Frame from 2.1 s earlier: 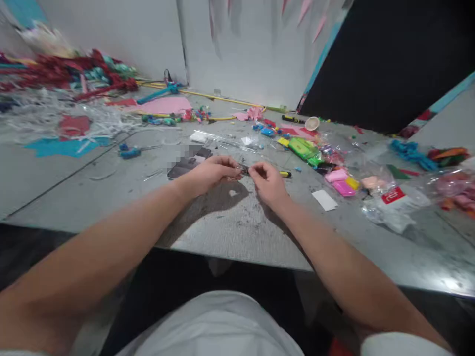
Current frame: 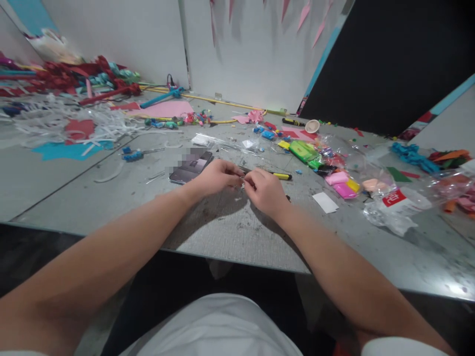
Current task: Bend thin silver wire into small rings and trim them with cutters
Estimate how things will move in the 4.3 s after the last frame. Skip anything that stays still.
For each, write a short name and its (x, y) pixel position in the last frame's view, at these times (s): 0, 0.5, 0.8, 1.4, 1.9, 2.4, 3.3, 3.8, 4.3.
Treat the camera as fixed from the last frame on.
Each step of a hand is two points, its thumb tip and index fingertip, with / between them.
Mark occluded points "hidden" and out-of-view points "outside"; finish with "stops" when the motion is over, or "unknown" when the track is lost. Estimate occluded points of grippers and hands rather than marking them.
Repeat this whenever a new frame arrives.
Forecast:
right hand: (247, 181)/(245, 187) (247, 177)/(249, 181) (246, 181)/(247, 183) (247, 176)/(245, 179) (243, 180)/(242, 179) (245, 174)/(247, 179) (243, 179)/(247, 181) (245, 180)/(247, 182) (246, 177)/(247, 176)

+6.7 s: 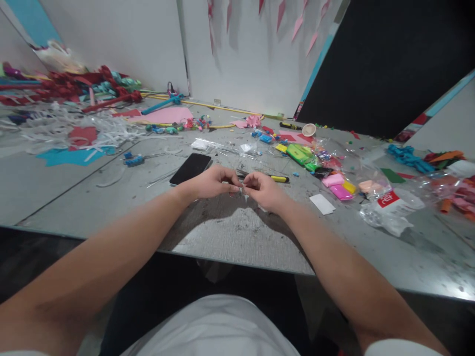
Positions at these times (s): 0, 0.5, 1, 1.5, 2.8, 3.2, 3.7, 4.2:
small silver wire ring: (241, 187) (242, 185) (242, 178) (244, 180) (242, 180) (244, 180) (247, 177) (239, 185)
left hand: (240, 191)/(240, 192) (241, 187)/(240, 187) (244, 176)/(237, 176) (244, 178)/(236, 179) (242, 184)/(239, 188) (246, 180)/(243, 183) (247, 179)/(247, 178) (241, 184)/(237, 190)
right hand: (241, 190)/(242, 186) (241, 186)/(242, 186) (241, 181)/(244, 183) (246, 179)/(246, 179) (244, 180)/(244, 182) (247, 178)/(246, 179) (251, 178)/(249, 180) (243, 185)/(242, 187)

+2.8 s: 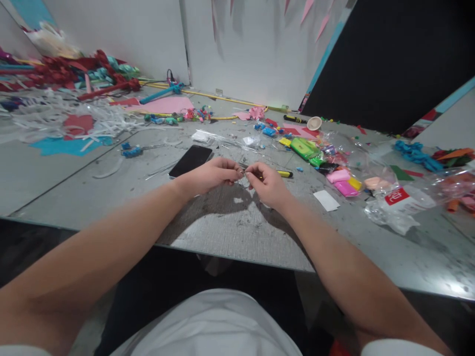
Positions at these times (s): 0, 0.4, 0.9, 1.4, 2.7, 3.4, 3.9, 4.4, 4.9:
small silver wire ring: (243, 174) (246, 174) (249, 171) (240, 179) (241, 186) stops
left hand: (244, 178)/(240, 182) (248, 174)/(245, 177) (249, 173)/(249, 172) (242, 178)/(239, 184) (241, 183)/(240, 191) (243, 184)/(243, 192) (242, 190)/(240, 195) (241, 188)/(240, 194) (238, 189)/(238, 198)
right hand: (246, 174)/(246, 175) (249, 171)/(248, 173) (253, 172)/(252, 174) (244, 179)/(243, 181) (248, 183)/(241, 182) (246, 183)/(245, 183) (245, 188)/(246, 183) (247, 185)/(244, 187) (247, 191)/(242, 184)

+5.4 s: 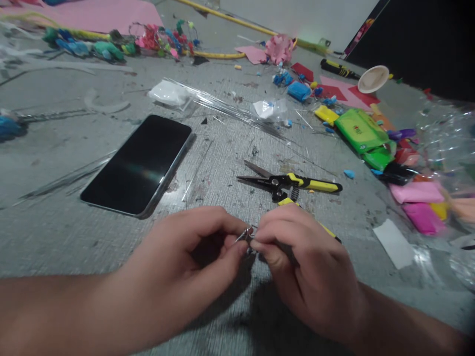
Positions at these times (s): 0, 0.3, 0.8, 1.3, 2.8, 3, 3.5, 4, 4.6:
small silver wire ring: (247, 239) (248, 241) (250, 252) (247, 240) (253, 249) (251, 240) (252, 243) (249, 241) (251, 247)
left hand: (244, 244)/(248, 254) (256, 250)/(245, 260) (248, 253)/(245, 270) (247, 246)/(243, 258) (245, 250)/(255, 256) (244, 238)/(254, 241) (247, 242)/(255, 247) (244, 240)/(249, 245) (241, 245)/(247, 248)
right hand: (261, 243)/(254, 246) (264, 254)/(252, 248) (266, 253)/(254, 247) (266, 237)/(263, 236) (256, 230)/(262, 238) (264, 232)/(268, 218) (264, 237)/(255, 227) (261, 237)/(254, 246) (253, 236)/(259, 250)

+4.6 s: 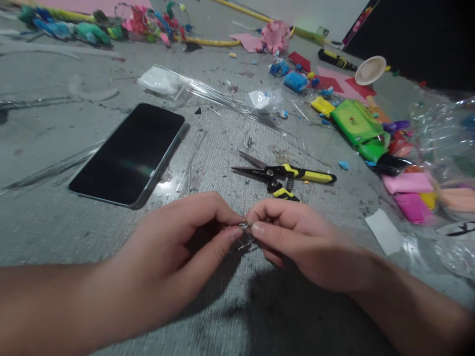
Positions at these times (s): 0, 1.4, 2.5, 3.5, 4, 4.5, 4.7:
small silver wire ring: (245, 235) (244, 230) (247, 241) (238, 224) (240, 244) (241, 233) (246, 248)
left hand: (235, 234)/(241, 237) (237, 240)/(236, 247) (238, 239)/(240, 253) (239, 226)/(241, 235) (237, 239)/(240, 256) (242, 230)/(244, 247) (241, 241)/(249, 255)
right hand: (246, 224)/(253, 238) (249, 238)/(248, 242) (260, 236)/(248, 226) (252, 231)/(246, 228) (247, 241)/(253, 246) (254, 220)/(257, 236) (251, 237)/(257, 253)

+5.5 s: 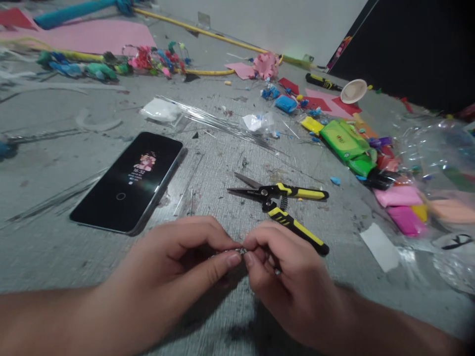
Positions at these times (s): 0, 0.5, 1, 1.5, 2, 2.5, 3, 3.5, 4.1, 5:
small silver wire ring: (238, 254) (238, 253) (239, 252) (237, 263) (226, 244) (215, 229) (217, 232) (213, 233) (210, 231) (203, 260)
black and yellow cutters: (276, 198) (276, 198) (276, 198) (276, 198) (276, 198) (289, 195) (285, 207) (287, 209) (287, 213) (287, 233)
left hand: (237, 255)/(239, 267) (237, 252)/(229, 273) (236, 253)/(232, 270) (234, 259)/(232, 274) (240, 245)/(236, 245) (226, 222)/(220, 236) (230, 224)/(227, 235) (231, 225)/(225, 240) (230, 233)/(215, 263) (241, 269)/(218, 281)
right hand: (250, 260)/(246, 264) (242, 259)/(247, 258) (245, 262)/(242, 264) (254, 262)/(247, 266) (266, 244)/(273, 185) (292, 213)/(284, 185) (303, 209)/(283, 192) (301, 207)/(284, 194) (294, 213)/(279, 197) (301, 230)/(278, 203)

